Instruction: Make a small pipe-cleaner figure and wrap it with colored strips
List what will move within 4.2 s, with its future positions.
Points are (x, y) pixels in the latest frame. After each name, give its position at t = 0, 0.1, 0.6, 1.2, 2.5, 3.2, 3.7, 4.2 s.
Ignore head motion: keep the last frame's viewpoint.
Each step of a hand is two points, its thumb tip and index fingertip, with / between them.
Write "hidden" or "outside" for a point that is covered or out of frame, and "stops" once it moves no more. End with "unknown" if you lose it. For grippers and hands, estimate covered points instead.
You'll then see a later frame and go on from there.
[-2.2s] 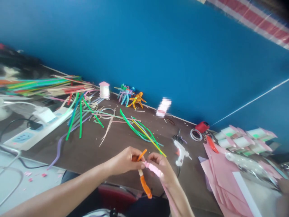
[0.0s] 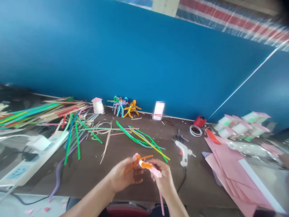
pink and orange pipe-cleaner figure: (145, 165) (143, 166) (144, 167) (141, 164) (140, 162) (143, 174) (142, 170) (140, 165)
left hand: (139, 159)/(142, 161) (140, 160)/(143, 165) (146, 164)/(141, 168) (142, 162)/(140, 168) (143, 160)/(142, 163) (145, 177)/(144, 177) (144, 171)/(142, 174) (141, 162)/(138, 165)
right hand: (148, 165)/(145, 166) (148, 165)/(145, 167) (147, 166)/(147, 173) (145, 179)/(139, 171) (145, 175)/(140, 165) (146, 166)/(146, 169) (143, 165)/(145, 172) (142, 175)/(139, 164)

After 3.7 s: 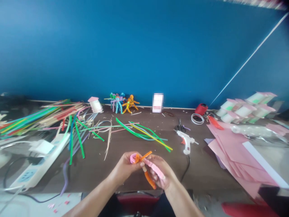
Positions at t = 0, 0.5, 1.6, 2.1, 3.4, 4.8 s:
pink and orange pipe-cleaner figure: (144, 162) (142, 157) (143, 164) (142, 157) (142, 160) (142, 162)
left hand: (146, 163)/(144, 166) (142, 155)/(140, 158) (145, 163)/(146, 163) (142, 156)/(141, 156) (142, 160)/(141, 159) (144, 163)/(145, 163)
right hand: (145, 158)/(148, 164) (145, 167)/(141, 157) (151, 157)/(147, 160) (143, 160)/(139, 160) (143, 157)/(144, 164) (146, 158)/(147, 160)

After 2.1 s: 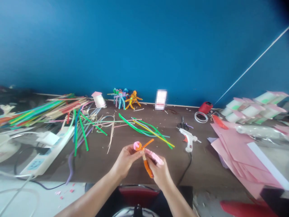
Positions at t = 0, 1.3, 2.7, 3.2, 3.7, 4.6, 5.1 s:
pink and orange pipe-cleaner figure: (144, 152) (144, 155) (145, 157) (146, 156) (147, 146) (148, 147) (151, 147)
left hand: (145, 151)/(143, 152) (145, 155)/(143, 155) (147, 159)/(147, 158) (147, 156)/(147, 156) (148, 146)/(148, 147) (148, 147)/(150, 147) (134, 152)/(147, 140)
right hand: (145, 155)/(141, 156) (145, 152)/(146, 159) (148, 153)/(149, 156) (146, 152)/(150, 157) (148, 152)/(145, 149) (156, 149)/(153, 152) (159, 145)/(156, 146)

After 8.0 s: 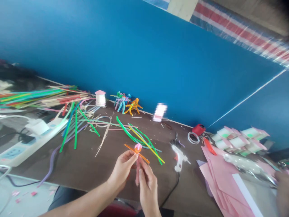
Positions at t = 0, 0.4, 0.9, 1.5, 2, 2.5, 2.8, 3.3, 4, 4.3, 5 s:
pink and orange pipe-cleaner figure: (137, 157) (138, 161) (139, 165) (138, 164) (139, 163) (136, 161) (137, 162) (137, 165) (137, 166) (138, 165) (141, 164)
left hand: (139, 154)/(137, 158) (142, 157)/(140, 162) (142, 163)/(138, 167) (140, 162)/(137, 166) (141, 161)/(139, 166) (140, 159)/(136, 163) (140, 160)/(137, 164) (140, 163)/(138, 164) (141, 166)/(138, 168) (141, 169)/(139, 166) (145, 168)/(145, 165)
right hand: (141, 169)/(138, 159) (145, 169)/(140, 163) (145, 163)/(142, 168) (144, 166)/(140, 166) (145, 163)/(141, 166) (142, 161)/(141, 160) (143, 162)/(140, 162) (142, 161)/(138, 165) (144, 164)/(140, 166) (143, 164)/(142, 168) (147, 166)/(143, 163)

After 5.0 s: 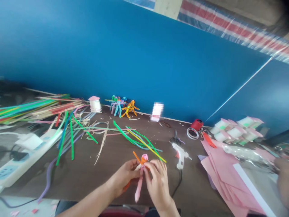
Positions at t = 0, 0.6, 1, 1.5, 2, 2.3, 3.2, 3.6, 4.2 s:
left hand: (146, 171)/(146, 168) (143, 163)/(143, 165) (145, 164)/(144, 165) (144, 164)/(143, 167) (145, 168)/(144, 169) (141, 163)/(140, 167) (143, 166)/(143, 169) (143, 168)/(143, 168) (142, 165)/(139, 169)
right hand: (148, 168)/(144, 166) (148, 163)/(145, 163) (146, 163)/(145, 169) (147, 166)/(143, 165) (145, 166)/(145, 173) (147, 166)/(145, 165) (146, 166)/(144, 166) (147, 167)/(145, 169) (151, 168)/(143, 165)

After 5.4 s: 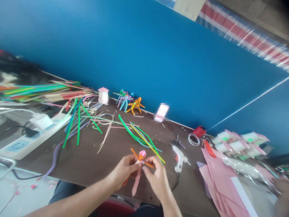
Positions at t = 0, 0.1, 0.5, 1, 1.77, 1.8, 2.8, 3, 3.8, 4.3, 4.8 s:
pink and orange pipe-cleaner figure: (140, 163) (141, 164) (141, 165) (142, 161) (141, 160) (141, 160) (141, 163) (139, 162) (134, 151) (132, 147) (132, 146)
left hand: (144, 163)/(139, 166) (144, 163)/(139, 165) (145, 169)/(144, 164) (141, 162)/(144, 167) (142, 175)/(146, 163) (141, 175)/(145, 162) (140, 166)/(139, 174) (139, 157)/(141, 168) (137, 147)/(136, 153) (135, 142)/(135, 147) (135, 143)/(135, 146)
right hand: (146, 166)/(145, 163) (146, 166)/(145, 165) (145, 164)/(146, 168) (146, 158)/(146, 162) (139, 158)/(136, 161) (139, 158)/(136, 161) (142, 163)/(136, 165) (139, 159)/(134, 163) (139, 147)/(139, 150) (143, 130)/(141, 132) (140, 123)/(139, 124)

